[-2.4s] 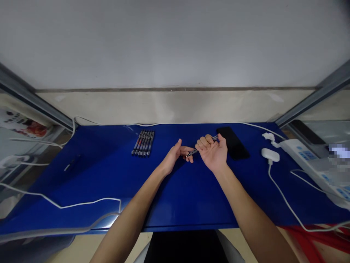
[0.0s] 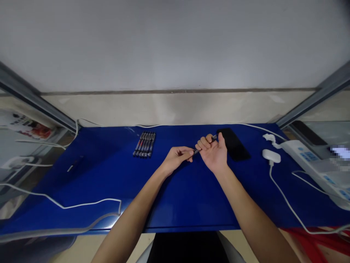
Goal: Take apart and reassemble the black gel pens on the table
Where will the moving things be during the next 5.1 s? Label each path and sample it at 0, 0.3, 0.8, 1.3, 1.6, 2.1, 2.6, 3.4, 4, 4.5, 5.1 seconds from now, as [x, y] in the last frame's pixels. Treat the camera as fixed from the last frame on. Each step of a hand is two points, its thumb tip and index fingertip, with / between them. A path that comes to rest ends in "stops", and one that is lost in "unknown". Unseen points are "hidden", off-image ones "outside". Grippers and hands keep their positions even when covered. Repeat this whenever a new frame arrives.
black gel pen: [202, 147] [194, 141] [175, 140] [162, 139] [161, 142] [158, 143] [157, 144] [156, 143] hidden hidden hidden
left hand: [194, 151]/[196, 153] [183, 143]/[184, 143] [174, 137]/[176, 137] [164, 140]/[163, 139] [160, 142]/[159, 142] [157, 142]/[156, 143] [156, 142]/[155, 144] [155, 141]/[154, 144] [158, 139]/[151, 137] [158, 140]/[141, 136] [158, 140]/[143, 136]
right hand: [220, 131]/[212, 143] [212, 132]/[201, 135] [182, 154]/[179, 149] [185, 150]/[182, 143] [186, 150]/[183, 142] [185, 150]/[182, 143] [185, 150]/[182, 144] [184, 151]/[180, 148] [184, 151]/[180, 150] [185, 152]/[182, 156] [185, 152]/[182, 157]

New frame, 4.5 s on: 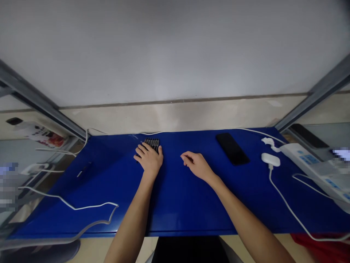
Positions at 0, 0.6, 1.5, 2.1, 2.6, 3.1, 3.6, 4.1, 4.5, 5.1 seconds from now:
bunch of gel pens: [149, 150] [150, 151] [186, 156] [183, 156] [183, 157] [182, 156] [182, 156] [183, 156] stops
left hand: [159, 146]/[143, 143] [159, 146]/[145, 143] [193, 163]/[187, 148] [188, 165]/[190, 148] [189, 166]/[191, 148] [157, 142]/[169, 136] [156, 142]/[170, 137] [158, 142]/[172, 137] [166, 143]/[175, 140] [193, 168]/[189, 166]
right hand: [184, 157]/[181, 161] [184, 157]/[182, 162] [204, 141]/[199, 143] [206, 139]/[196, 141] [210, 139]/[195, 142] [209, 139]/[194, 137] [206, 138]/[191, 137] [209, 138]/[193, 136] [208, 137]/[195, 136] [210, 138]/[198, 138]

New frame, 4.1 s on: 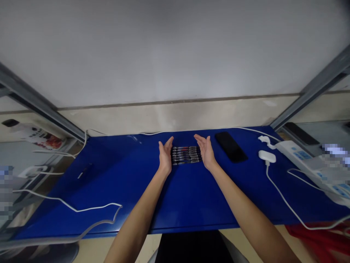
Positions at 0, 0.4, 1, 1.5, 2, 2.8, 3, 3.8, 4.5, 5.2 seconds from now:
black gel pen: hidden hidden hidden hidden hidden hidden hidden [186, 148] [185, 147] [179, 146]
gel pen cap: hidden hidden hidden hidden hidden hidden hidden hidden [193, 146] [209, 147]
left hand: [160, 142]/[173, 136] [169, 142]/[176, 139] [194, 166]/[191, 165] [194, 173]/[191, 169] [184, 152]/[184, 150] [185, 152]/[186, 155] [185, 152]/[186, 152] [185, 151]/[187, 151] [182, 148]/[182, 151] [177, 145]/[177, 150]
right hand: [209, 137]/[194, 136] [209, 136]/[195, 136] [211, 137]/[199, 137] [201, 141]/[196, 144] [192, 149]/[188, 149] [189, 154]/[184, 154] [191, 151]/[189, 154] [191, 152]/[189, 139] [197, 145]/[195, 142] [207, 148]/[210, 147]

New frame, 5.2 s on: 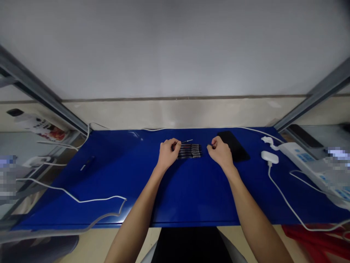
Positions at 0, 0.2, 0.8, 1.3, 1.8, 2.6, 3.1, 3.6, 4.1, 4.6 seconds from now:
gel pen cap: [211, 145] [208, 147] [206, 147] [205, 147] [204, 146] [202, 147] [196, 145] stops
right hand: [210, 146]/[212, 145] [208, 148]/[210, 147] [205, 149]/[206, 147] [204, 148]/[204, 146] [203, 148]/[203, 145] [203, 141]/[201, 148] [199, 144]/[198, 147] stops

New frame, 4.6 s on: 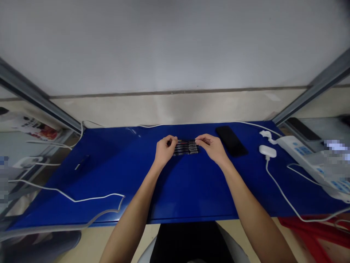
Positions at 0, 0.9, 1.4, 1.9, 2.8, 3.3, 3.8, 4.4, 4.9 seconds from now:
gel pen cap: [193, 140] [195, 141] [194, 140] [193, 140] [193, 140] [200, 140] [211, 143] [202, 138] [193, 142]
left hand: [177, 138]/[177, 145] [177, 138]/[177, 145] [177, 138]/[177, 145] [177, 138]/[177, 145] [179, 139]/[179, 145] [180, 140]/[181, 145] [179, 140]/[180, 143] [181, 141]/[181, 144] [189, 148]/[191, 145]
right hand: [197, 140]/[196, 142] [197, 138]/[197, 145] [197, 139]/[196, 143] [196, 140]/[196, 140] [196, 141]/[195, 141] [198, 142]/[200, 138] [209, 143]/[211, 143] [199, 141]/[198, 138] [192, 143]/[192, 149]

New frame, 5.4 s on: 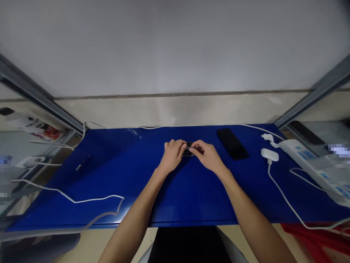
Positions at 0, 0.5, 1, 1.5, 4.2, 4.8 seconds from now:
black gel pen: [186, 145] [188, 145] [184, 144] [189, 142] [212, 148] [211, 147]
right hand: [191, 148]/[192, 151] [193, 146]/[195, 153] [191, 147]/[190, 150] [201, 140]/[198, 140] [226, 133]/[226, 144] [228, 134]/[227, 145]

